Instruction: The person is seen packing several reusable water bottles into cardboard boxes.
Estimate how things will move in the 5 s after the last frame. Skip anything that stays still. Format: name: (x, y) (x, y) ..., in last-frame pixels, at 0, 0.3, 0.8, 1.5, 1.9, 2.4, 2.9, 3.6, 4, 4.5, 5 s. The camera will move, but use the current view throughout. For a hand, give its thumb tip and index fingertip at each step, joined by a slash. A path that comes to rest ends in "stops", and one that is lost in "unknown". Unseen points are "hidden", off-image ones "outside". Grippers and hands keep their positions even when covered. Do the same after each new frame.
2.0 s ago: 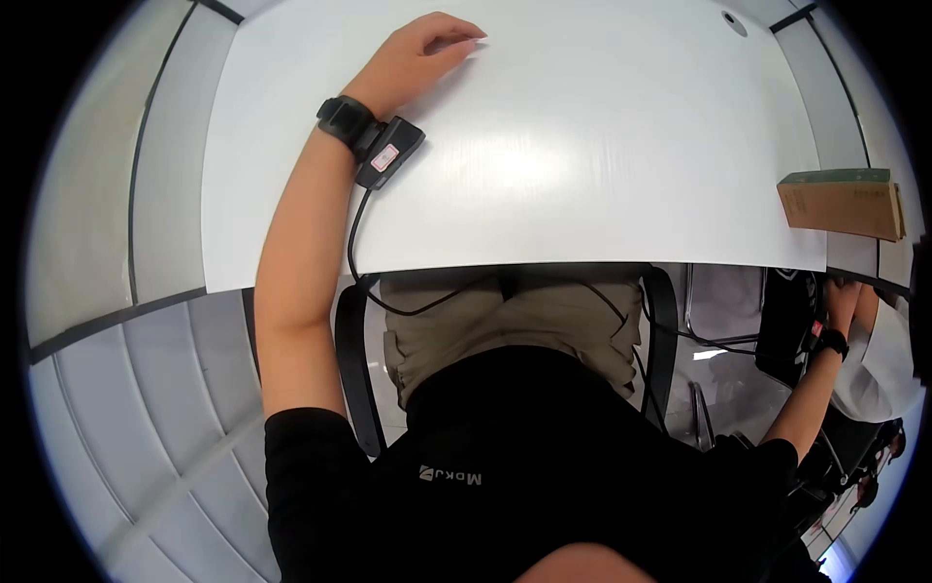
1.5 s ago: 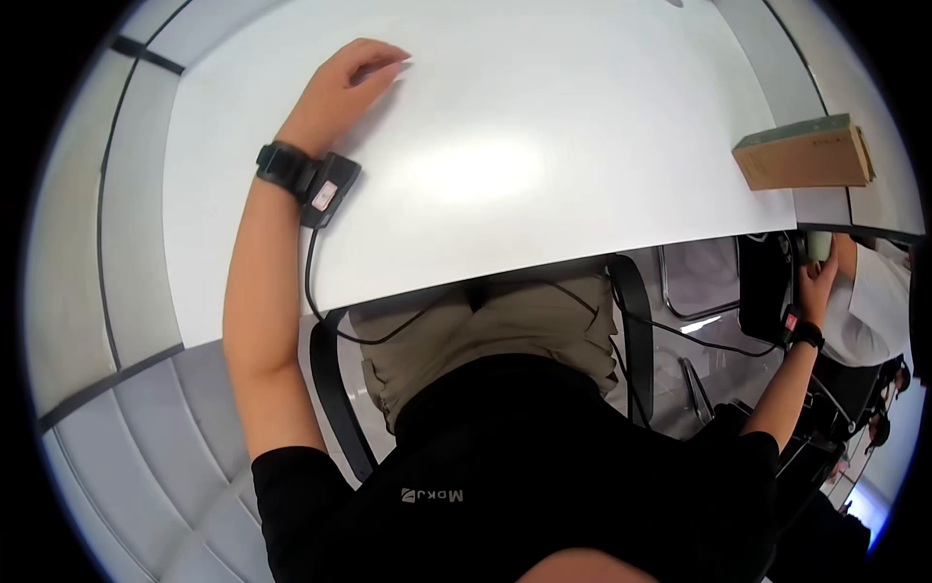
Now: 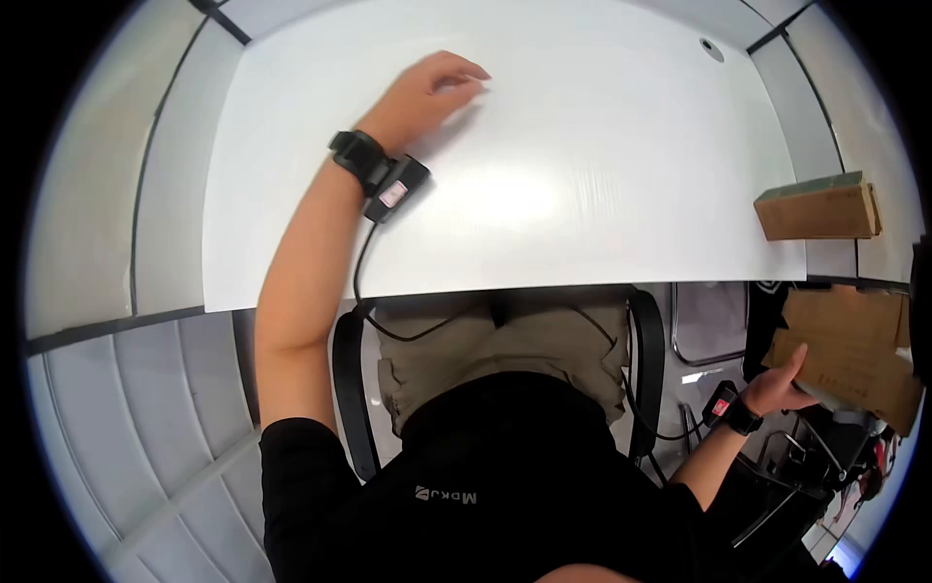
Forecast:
pale green water bottle: hidden (718, 81) (384, 33) outside (640, 1) (655, 3) stops
brown and green cardboard box: (848, 350) (645, 38) (370, 50) (398, 52) (411, 59) (436, 47) (440, 45) (456, 40) (452, 34) (466, 24) (477, 15)
left hand: (474, 89)/(483, 78) (535, 138)/(509, 45) (376, 20)/(425, 19) (346, 15)/(426, 17) (353, 14)/(435, 20) (405, 18)/(446, 24) (423, 38)/(422, 21) (434, 28)/(429, 23) (450, 30)/(415, 12) (488, 83)/(445, 18) (475, 83)/(456, 12)
right hand: (804, 343)/(829, 359) (674, 150)/(723, 112) (437, 66)/(430, 75) (551, 39)/(499, 44) (600, 18)/(625, 13) (647, 23)/(695, 31) (497, 75)/(494, 88) (521, 39)/(508, 41) (509, 69)/(500, 29) (492, 81)/(511, 26) (497, 65)/(515, 34)

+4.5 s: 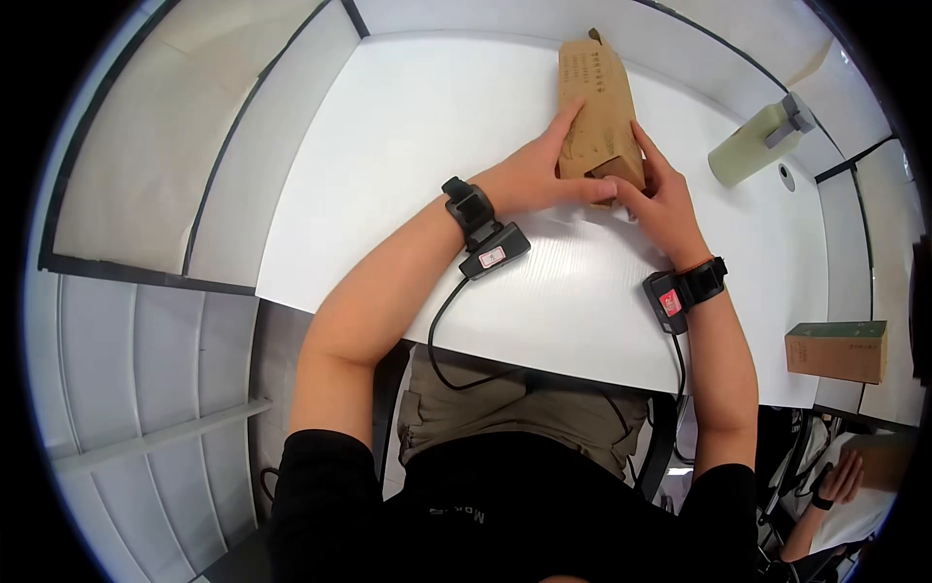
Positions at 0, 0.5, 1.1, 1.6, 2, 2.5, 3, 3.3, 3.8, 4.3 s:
brown and green cardboard box: (597, 117) (608, 110) (617, 110) (617, 104) (610, 98) (602, 109) (622, 115) (627, 119) (632, 116) (632, 112)
left hand: (605, 187)/(578, 101) (591, 180)/(592, 100) (572, 169)/(608, 102) (592, 168)/(603, 107) (588, 162)/(602, 118) (564, 158)/(591, 117) (586, 168)/(614, 129) (587, 161)/(604, 116) (591, 163)/(601, 112) (589, 163)/(587, 103)
right hand: (605, 182)/(631, 127) (613, 167)/(631, 135) (638, 169)/(637, 124) (644, 160)/(646, 119) (639, 158)/(640, 149) (606, 188)/(619, 184) (619, 175)/(616, 175) (616, 175)/(621, 187) (612, 164)/(636, 189) (620, 166)/(658, 108)

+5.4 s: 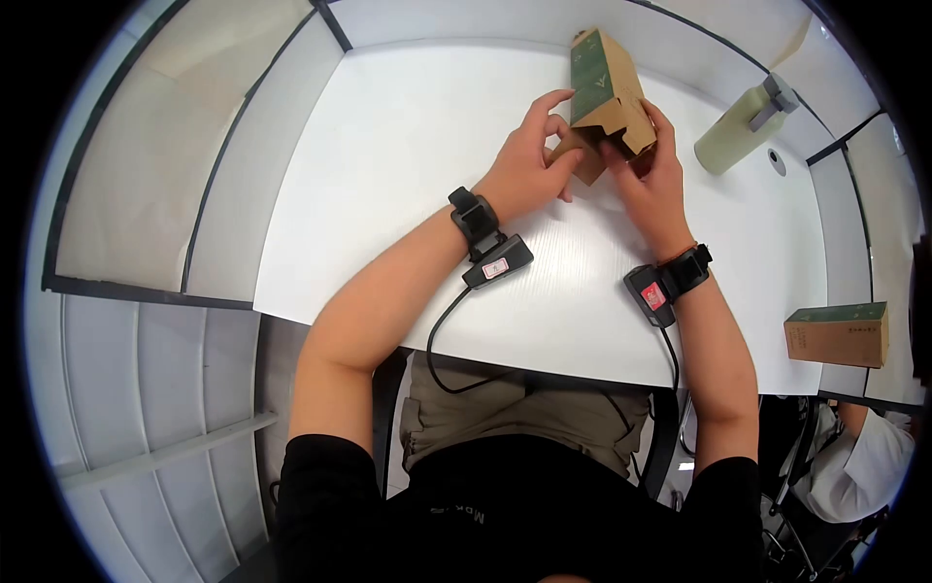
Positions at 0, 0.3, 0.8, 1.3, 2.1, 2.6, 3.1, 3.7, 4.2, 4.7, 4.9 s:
pale green water bottle: (743, 125) (743, 125) (739, 121) (626, 154) (610, 130) (611, 142) (617, 160) (607, 163) (598, 166) (578, 157) (584, 161)
brown and green cardboard box: (607, 99) (593, 95) (538, 71) (524, 66) (464, 82) (445, 113) (471, 133) (499, 151) (564, 111) (587, 109) (589, 108)
left hand: (578, 158)/(566, 97) (561, 142)/(546, 88) (547, 123)/(519, 77) (544, 124)/(539, 77) (536, 126)/(541, 91) (553, 155)/(574, 130) (580, 186)/(608, 163) (598, 212)/(633, 186) (560, 156)/(563, 115) (561, 168)/(550, 113) (572, 180)/(564, 115)
right hand: (607, 144)/(642, 95) (636, 141)/(647, 104) (701, 133)/(730, 136) (651, 168)/(656, 120) (651, 167)/(665, 125) (629, 166)/(646, 132) (624, 178)/(625, 131) (614, 165)/(603, 147) (629, 163)/(629, 162) (610, 182)/(619, 181) (611, 182)/(620, 182)

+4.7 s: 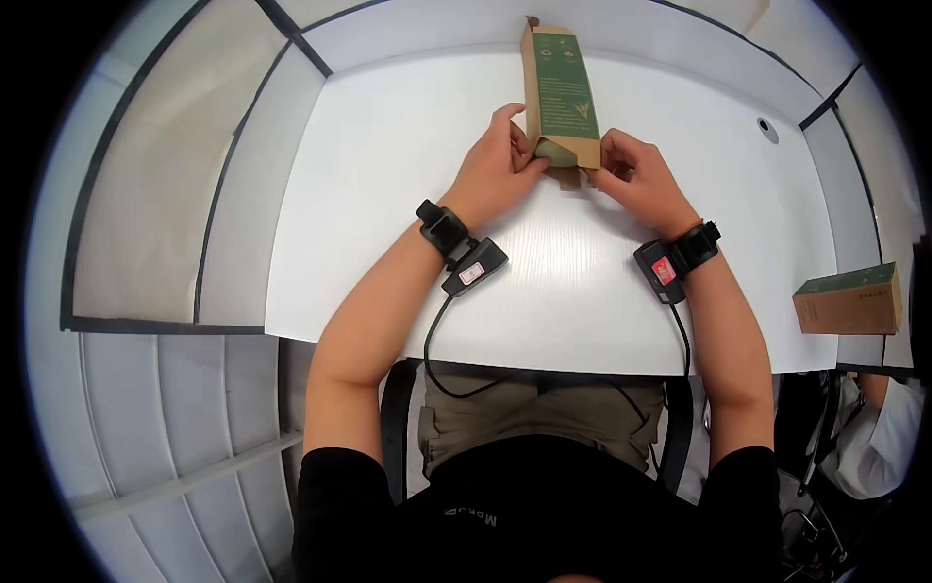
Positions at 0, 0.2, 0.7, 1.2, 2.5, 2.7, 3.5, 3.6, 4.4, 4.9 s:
left hand: (542, 165)/(525, 112) (553, 176)/(537, 112) (542, 161)/(550, 112) (558, 165)/(555, 111) (572, 189)/(558, 101) (556, 171)/(550, 104) (561, 196)/(555, 105) (564, 185)/(551, 99) (560, 175)/(553, 100) (558, 169)/(553, 101)
right hand: (592, 172)/(601, 170) (594, 173)/(604, 171) (592, 175)/(604, 173) (595, 178)/(606, 172) (598, 167)/(616, 164) (596, 173)/(610, 169) (586, 174)/(603, 171) (591, 174)/(605, 171) (588, 157)/(614, 167) (585, 153)/(608, 161)

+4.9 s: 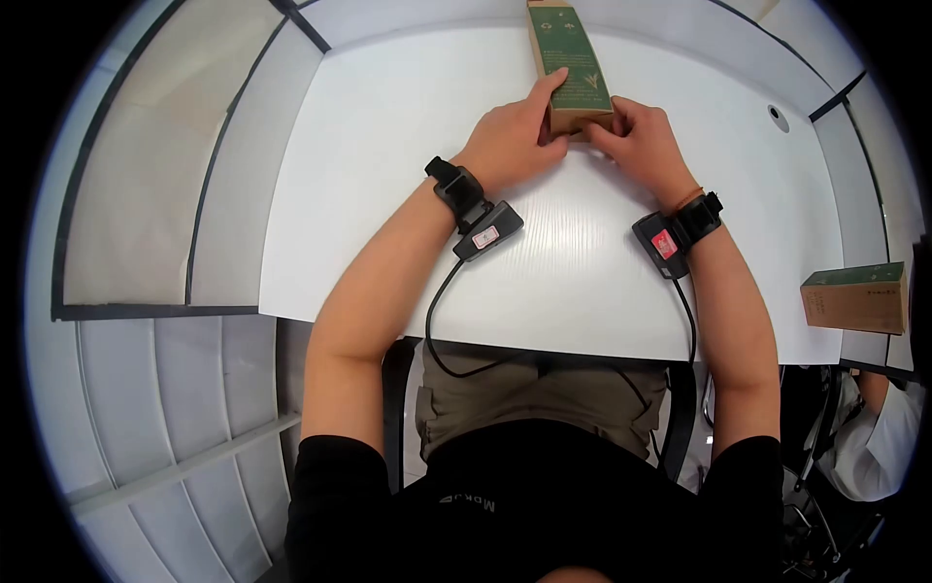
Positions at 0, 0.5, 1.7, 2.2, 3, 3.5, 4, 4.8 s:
brown and green cardboard box: (569, 69) (580, 81) (575, 90) (573, 90) (561, 88) (565, 58) (606, 62) (602, 47)
left hand: (562, 143)/(558, 73) (563, 159)/(561, 88) (564, 139)/(566, 82) (562, 137)/(568, 81) (553, 102)/(505, 95) (558, 121)/(539, 96) (569, 151)/(559, 82) (607, 32)/outside
right hand: (591, 127)/(615, 136) (592, 145)/(611, 148) (589, 143)/(626, 167) (594, 142)/(629, 165) (586, 115)/(598, 151) (579, 142)/(592, 77) (588, 132)/(613, 88) (653, 12)/outside

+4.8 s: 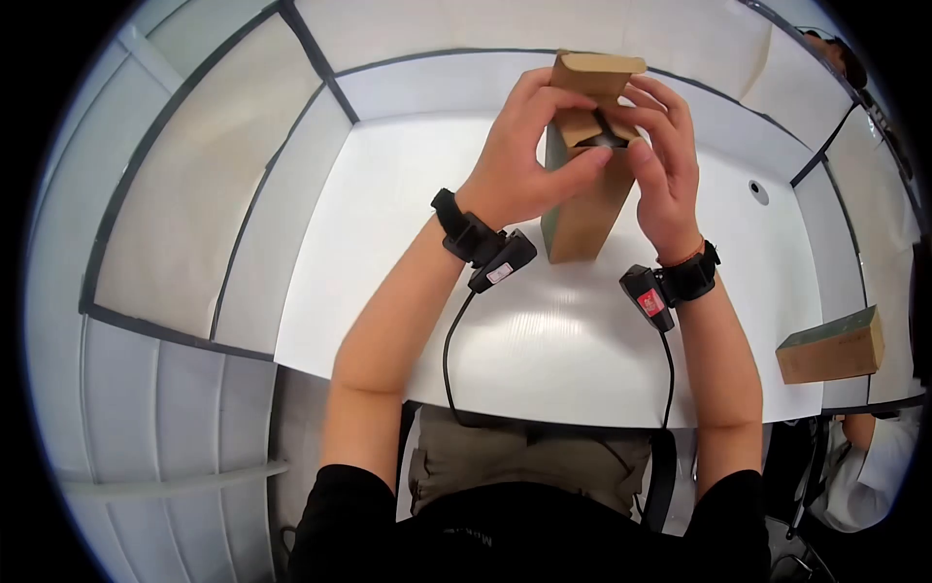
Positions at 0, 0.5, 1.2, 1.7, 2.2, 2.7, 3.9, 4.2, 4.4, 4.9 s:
brown and green cardboard box: (590, 168) (592, 179) (582, 186) (607, 151) (655, 183) (650, 183) (831, 373) (849, 382) (851, 371) (849, 369)
left hand: (595, 154)/(591, 96) (592, 155)/(570, 90) (597, 171)/(589, 112) (600, 237)/(580, 166) (597, 254)/(603, 190) (611, 258)/(611, 181) (766, 400)/(783, 359) (740, 330)/(746, 309) (690, 262)/(693, 254) (609, 215)/(613, 210)
right hand: (632, 136)/(616, 105) (634, 123)/(627, 101) (609, 153)/(591, 137) (580, 167)/(609, 96) (623, 260)/(645, 209) (807, 382)/(840, 390) (785, 375)/(815, 380) (815, 381)/(832, 391) (814, 372)/(836, 384) (831, 428)/(833, 426)

